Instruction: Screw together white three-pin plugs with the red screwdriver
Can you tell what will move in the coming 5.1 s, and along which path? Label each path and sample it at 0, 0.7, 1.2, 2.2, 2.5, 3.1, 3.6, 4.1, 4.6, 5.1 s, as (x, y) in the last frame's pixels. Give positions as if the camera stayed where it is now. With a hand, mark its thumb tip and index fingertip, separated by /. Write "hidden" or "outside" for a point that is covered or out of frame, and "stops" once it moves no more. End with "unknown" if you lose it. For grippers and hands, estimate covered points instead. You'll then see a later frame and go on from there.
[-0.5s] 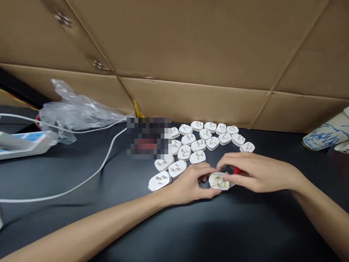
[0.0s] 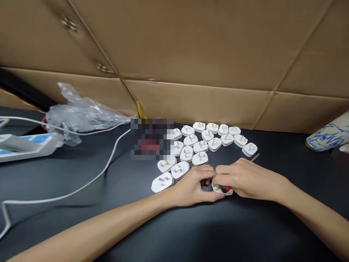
red screwdriver: (231, 184) (244, 179) (265, 157) (231, 181) (232, 182) (238, 188) (243, 192) (239, 196) (236, 198) (236, 194)
white three-pin plug: (221, 188) (222, 185) (223, 183) (223, 185) (223, 186) (220, 183) (223, 183) (220, 182) (219, 182) (219, 179)
left hand: (223, 195)/(215, 192) (222, 193)/(219, 190) (223, 192)/(227, 179) (224, 193)/(221, 187) (224, 193)/(218, 190) (224, 191)/(214, 190) (225, 194)/(220, 189) (224, 193)/(223, 186) (220, 190)/(210, 191) (223, 187)/(213, 190)
right hand: (231, 180)/(224, 191) (234, 170)/(230, 184) (241, 164)/(247, 164) (230, 178)/(221, 187) (230, 178)/(221, 188) (228, 179)/(221, 187) (235, 195)/(217, 187) (226, 188)/(217, 185) (227, 187)/(218, 190) (228, 184)/(214, 182)

